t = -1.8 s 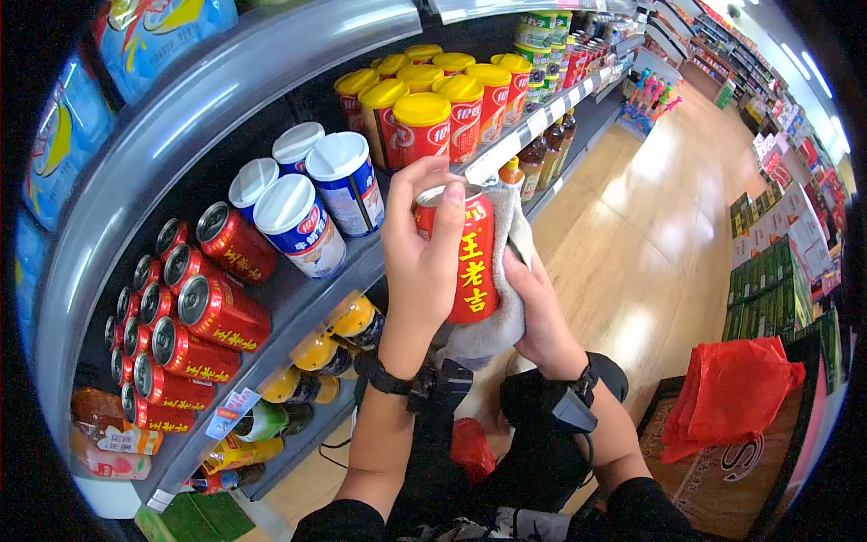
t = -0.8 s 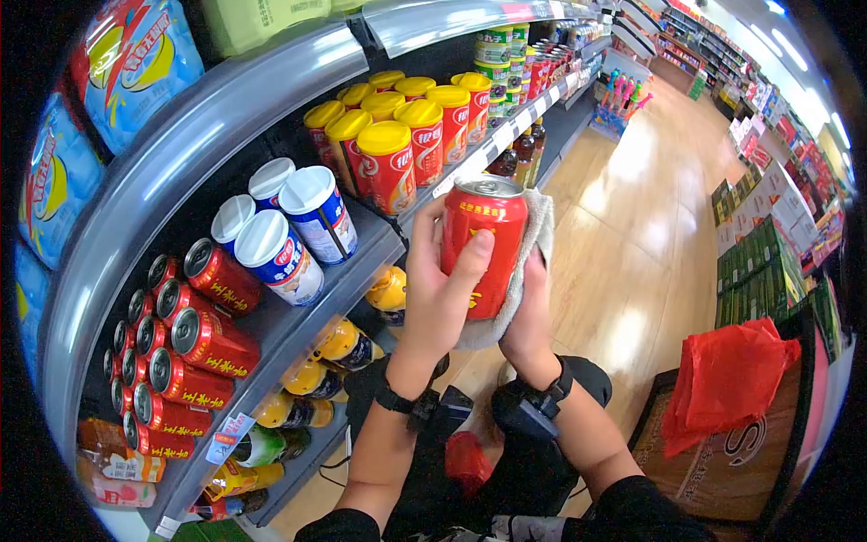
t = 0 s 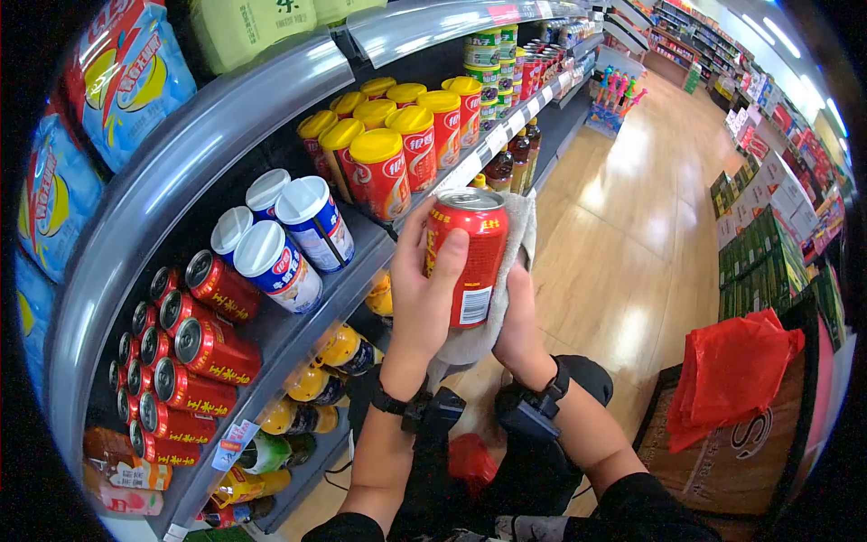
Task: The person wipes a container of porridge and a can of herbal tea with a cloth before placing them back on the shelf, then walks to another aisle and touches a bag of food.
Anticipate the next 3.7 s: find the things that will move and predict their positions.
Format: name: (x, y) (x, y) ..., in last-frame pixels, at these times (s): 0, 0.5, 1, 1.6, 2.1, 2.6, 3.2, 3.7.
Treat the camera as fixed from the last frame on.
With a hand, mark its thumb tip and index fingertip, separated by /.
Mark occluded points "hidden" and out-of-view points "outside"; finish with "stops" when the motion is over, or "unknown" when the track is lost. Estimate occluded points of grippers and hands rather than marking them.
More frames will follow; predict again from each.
red herbal tea can: (467, 257) (468, 247) (467, 258) (480, 271) (469, 261) (472, 263) (460, 254) (454, 253)
grey cleaning cloth: (504, 278) (508, 267) (511, 273) (527, 277) (514, 269) (511, 263) (505, 270) (498, 259)
left hand: (459, 227)/(446, 196) (478, 233)/(448, 197) (448, 228)/(456, 199) (481, 237)/(471, 196) (490, 240)/(440, 186) (447, 221)/(454, 213) (411, 215)/(445, 206) (451, 218)/(457, 211)
right hand: (513, 249)/(486, 222) (474, 288)/(507, 224) (509, 267)/(491, 227) (525, 263)/(481, 236) (494, 275)/(506, 223) (497, 264)/(513, 219) (502, 253)/(494, 220) (480, 274)/(503, 222)

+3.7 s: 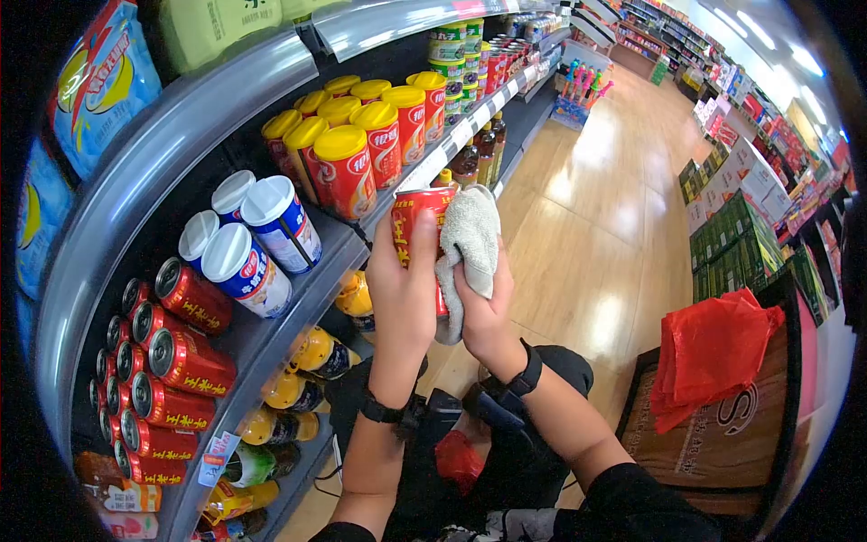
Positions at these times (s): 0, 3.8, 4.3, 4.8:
red herbal tea can: (423, 247) hidden hidden (478, 224)
grey cleaning cloth: (467, 251) hidden hidden (498, 281)

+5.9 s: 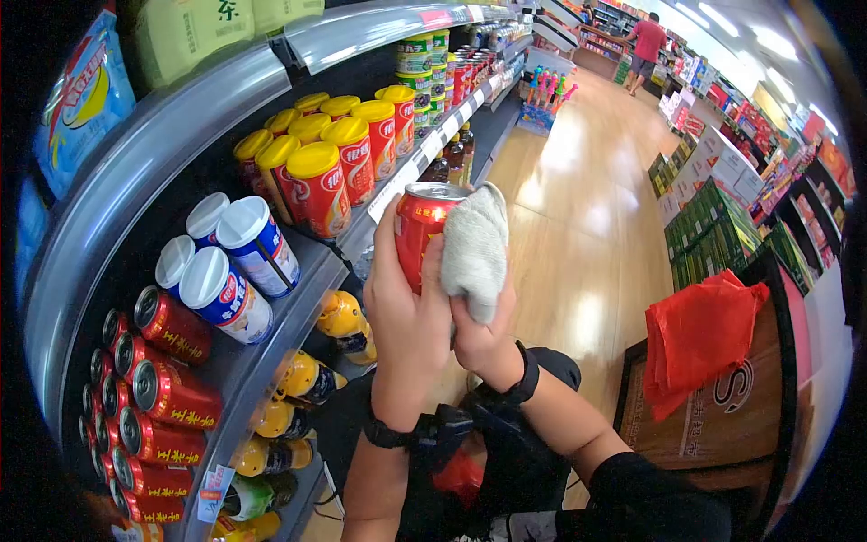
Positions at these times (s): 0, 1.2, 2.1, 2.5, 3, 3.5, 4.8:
red herbal tea can: (431, 241) (436, 264) (427, 273) (402, 273) (404, 278) (410, 273) (366, 270)
grey cleaning cloth: (474, 253) (494, 258) (477, 265) (449, 268) (453, 268) (459, 272) (464, 275)
left hand: (433, 233)/(402, 202) (382, 229)/(407, 235) (356, 224)/(398, 218) (395, 222)/(406, 220) (417, 235)/(406, 213) (347, 228)/(381, 202) (392, 265)/(314, 225)
right hand: (437, 285)/(461, 215) (479, 246)/(449, 223) (459, 253)/(444, 219) (422, 298)/(433, 219) (437, 276)/(444, 215) (455, 245)/(423, 227) (472, 263)/(452, 234)

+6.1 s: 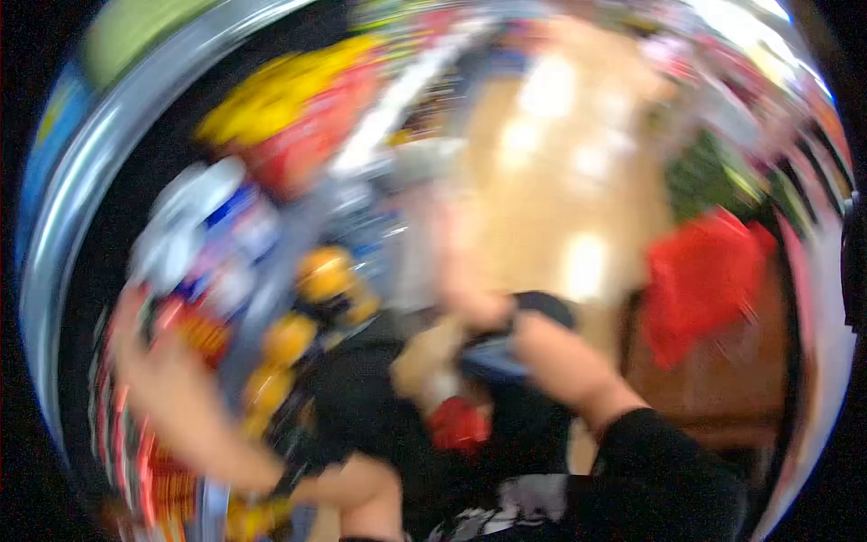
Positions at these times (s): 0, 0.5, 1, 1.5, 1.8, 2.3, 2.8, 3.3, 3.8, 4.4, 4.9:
grey cleaning cloth: (417, 224) (445, 218) (435, 221) (436, 225) (464, 243) (550, 229) (565, 231) (822, 223) hidden hidden hidden
left hand: (159, 314)/(139, 285) (412, 214)/(258, 49) (261, 215)/(172, 206) (199, 256)/(159, 259) unknown
right hand: (456, 196)/(429, 187) (457, 169)/(439, 163) (452, 163)/(422, 173) (452, 165)/(429, 181) (474, 190)/(453, 191) (553, 222)/(555, 206) (567, 222)/(565, 218) (821, 218)/(819, 211) unknown

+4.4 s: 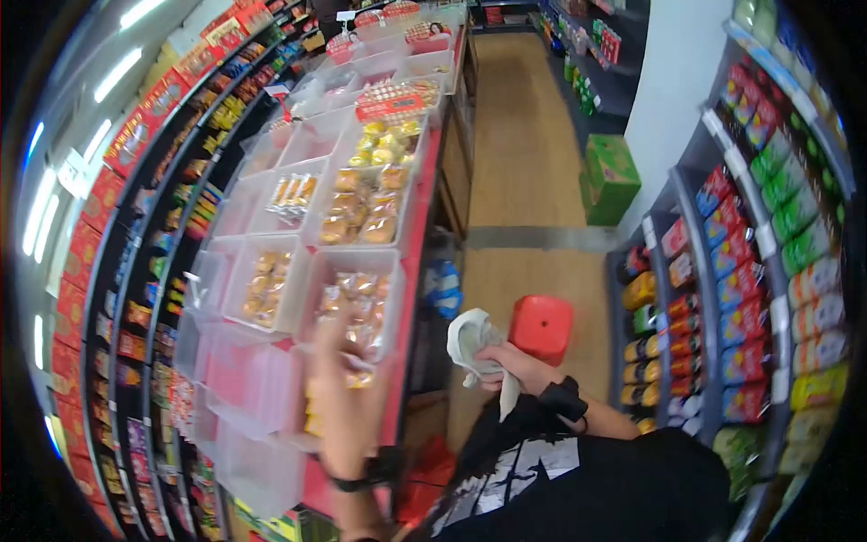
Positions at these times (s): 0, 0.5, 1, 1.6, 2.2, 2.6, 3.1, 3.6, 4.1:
grey cleaning cloth: (480, 352) (589, 223) (557, 89) (563, 34) (550, 2) outside outside outside outside
left hand: (392, 366)/(349, 321) outside outside outside outside outside outside outside outside
right hand: (477, 354)/(468, 361) (587, 206)/(571, 207) (555, 94)/(550, 99) (560, 32)/(563, 34) outside/(550, 2) outside outside outside outside

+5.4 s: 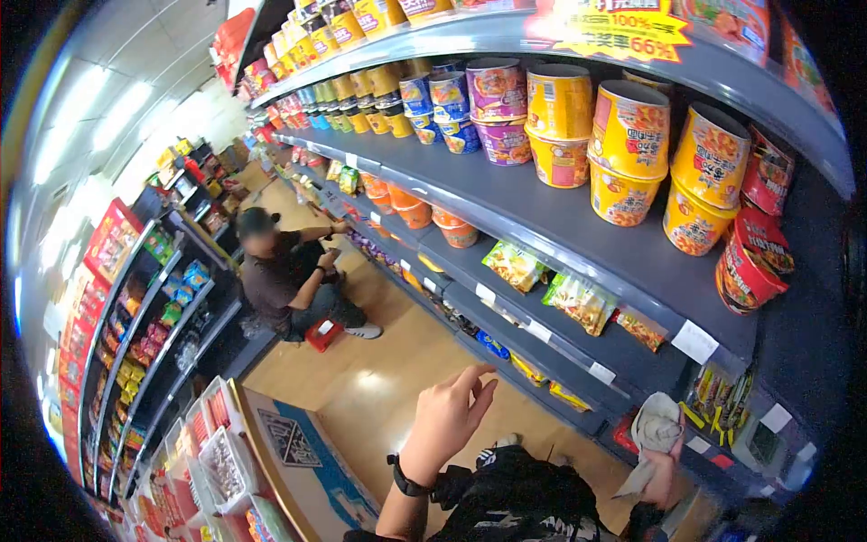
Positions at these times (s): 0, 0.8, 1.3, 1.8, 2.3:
grey cleaning cloth: (654, 434) (663, 443) (631, 428) (625, 427) (618, 432)
left hand: (493, 386)/(491, 372) (472, 321)/(473, 297) (454, 326)/(454, 307) (447, 329)/(447, 313) (453, 336)/(455, 318)
right hand: (654, 449)/(662, 428) (673, 444)/(674, 421) (627, 439)/(651, 428) (638, 425)/(633, 416) (651, 428)/(647, 397)

